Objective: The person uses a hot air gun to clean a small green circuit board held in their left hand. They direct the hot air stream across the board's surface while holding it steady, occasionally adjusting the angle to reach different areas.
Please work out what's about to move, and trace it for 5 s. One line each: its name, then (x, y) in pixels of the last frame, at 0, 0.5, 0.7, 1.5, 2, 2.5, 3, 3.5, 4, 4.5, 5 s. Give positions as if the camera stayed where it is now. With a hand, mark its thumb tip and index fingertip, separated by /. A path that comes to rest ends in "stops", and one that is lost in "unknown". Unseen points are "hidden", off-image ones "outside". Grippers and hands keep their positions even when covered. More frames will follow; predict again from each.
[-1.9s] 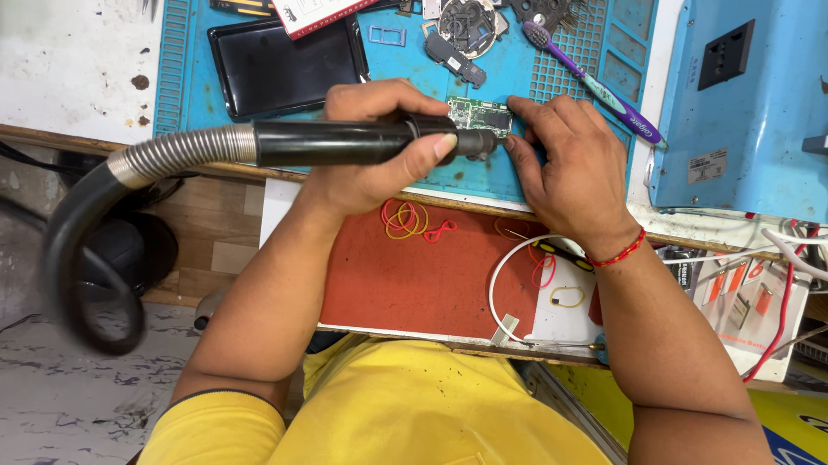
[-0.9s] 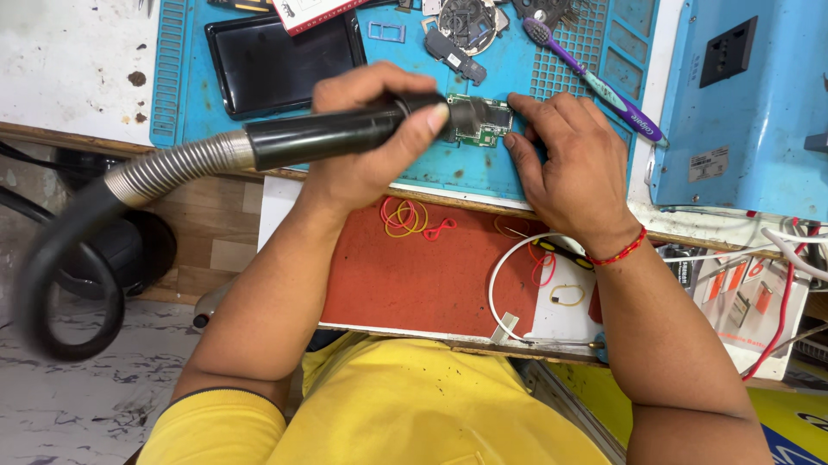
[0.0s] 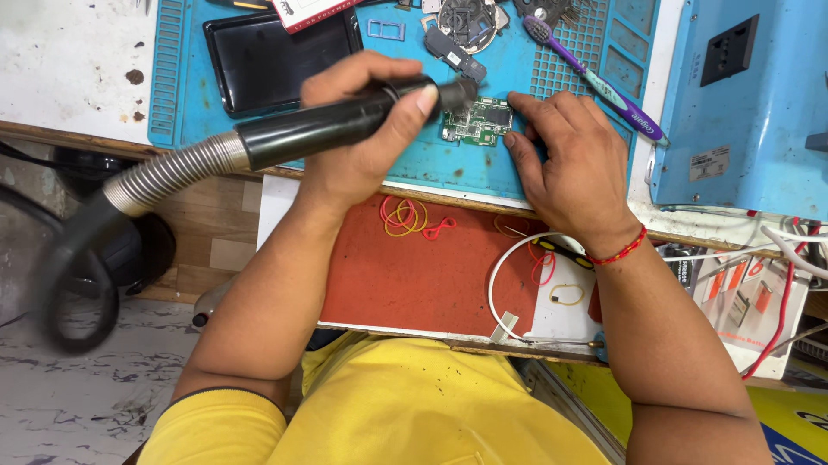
black hot air gun with hose: (317, 129) (323, 131) (327, 138) (332, 144) (332, 142) (327, 138) (321, 130) (325, 133) (325, 134) (335, 147) (326, 141)
left hand: (434, 106)/(428, 92) (442, 115)/(431, 88) (445, 127)/(438, 99) (450, 132)/(440, 102) (448, 129)/(437, 96) (447, 130)/(438, 99) (440, 114)/(431, 86) (441, 123)/(431, 95) (436, 112)/(428, 89) (452, 138)/(440, 106) (446, 124)/(434, 96)

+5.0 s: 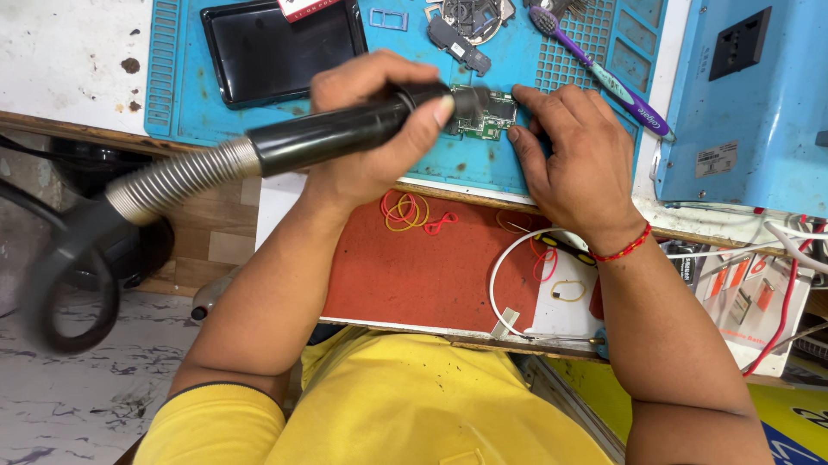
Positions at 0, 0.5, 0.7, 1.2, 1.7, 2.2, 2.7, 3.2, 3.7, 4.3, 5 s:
left hand: (450, 120)/(437, 90) (448, 114)/(434, 79) (449, 115)/(435, 82) (446, 118)/(436, 83) (453, 129)/(442, 93) (451, 128)/(439, 99) (446, 119)/(436, 89) (435, 106)/(427, 81) (448, 110)/(436, 85) (454, 129)/(439, 102) (446, 108)/(430, 78)

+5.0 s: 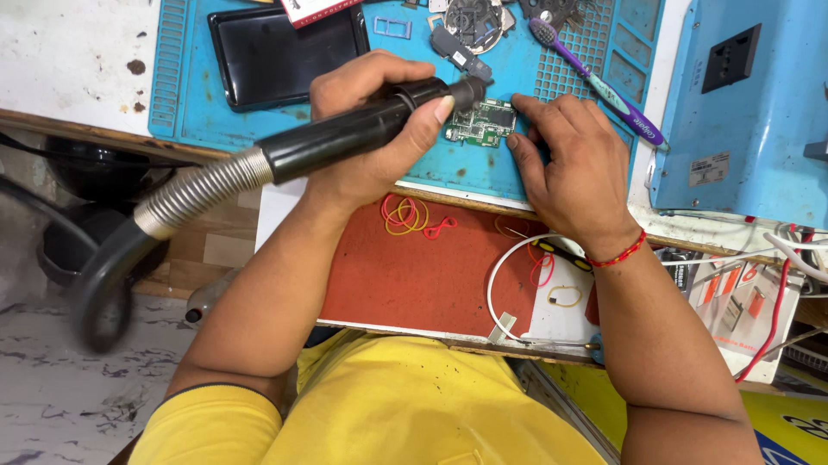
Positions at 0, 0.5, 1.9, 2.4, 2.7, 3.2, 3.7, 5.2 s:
left hand: (449, 113)/(433, 84) (450, 120)/(435, 91) (453, 125)/(440, 96) (454, 132)/(445, 101) (452, 120)/(438, 93) (455, 131)/(441, 101) (456, 131)/(443, 97) (449, 129)/(440, 99)

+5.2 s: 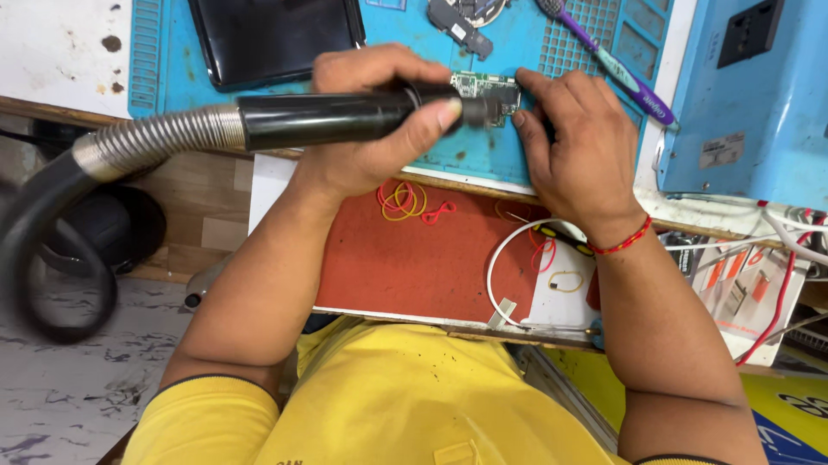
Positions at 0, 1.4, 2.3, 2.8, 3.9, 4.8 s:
black hot air gun with hose: (323, 118) (315, 108) (329, 104) (318, 97) (334, 115) (329, 112)
left hand: (451, 110)/(442, 78) (448, 99)/(436, 99) (446, 93)/(436, 72) (450, 90)/(438, 64) (457, 103)/(444, 68) (455, 95)/(439, 61)
right hand: (519, 117)/(522, 79) (537, 121)/(529, 89) (522, 117)/(524, 82) stops

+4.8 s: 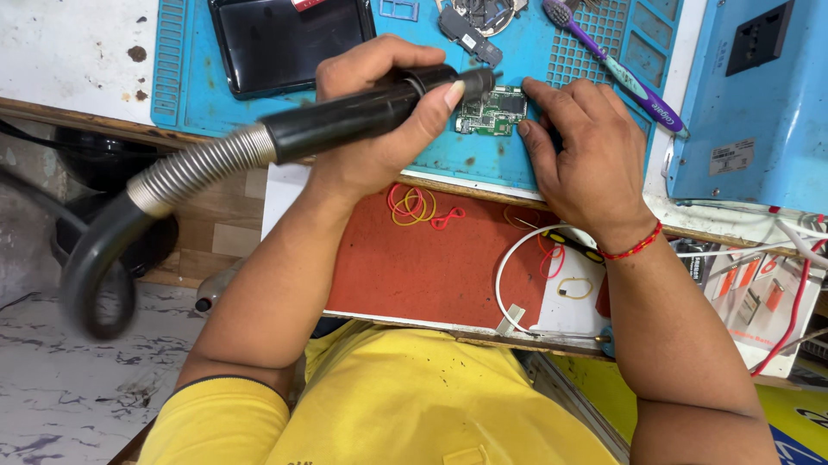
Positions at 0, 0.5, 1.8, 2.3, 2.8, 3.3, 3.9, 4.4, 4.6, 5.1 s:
left hand: (462, 105)/(447, 72) (458, 101)/(446, 71) (460, 107)/(450, 77) (460, 128)/(449, 105) (457, 116)/(446, 93) (460, 112)/(446, 91) (455, 98)/(442, 74) (457, 111)/(446, 83) (455, 105)/(444, 78) (455, 113)/(448, 83)

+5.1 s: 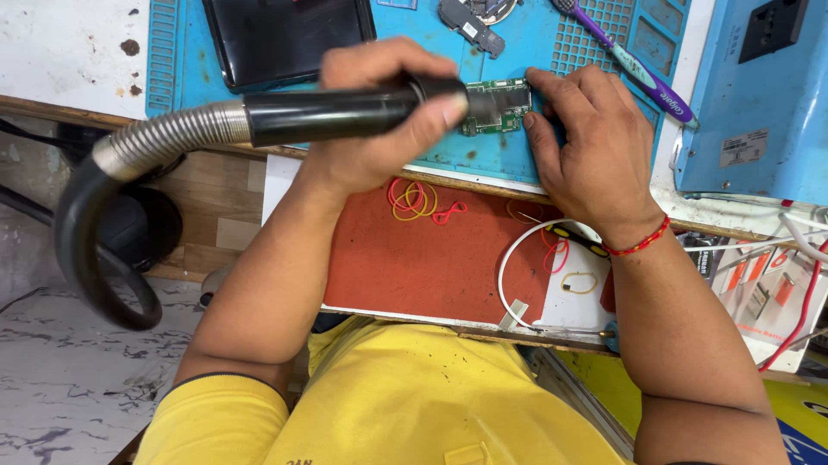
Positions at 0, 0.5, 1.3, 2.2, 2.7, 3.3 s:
black hot air gun with hose: (329, 115) (343, 123) (333, 113) (330, 112) (343, 121) (467, 129)
left hand: (456, 104)/(449, 73) (466, 107)/(449, 74) (459, 98)/(446, 71) (459, 98)/(445, 63) (465, 93)/(446, 45) (456, 163)/(448, 91)
right hand: (529, 117)/(533, 84) (529, 117)/(531, 82) (529, 116)/(534, 82) (528, 116)/(531, 82) (527, 115)/(559, 54) (528, 113)/(573, 50)

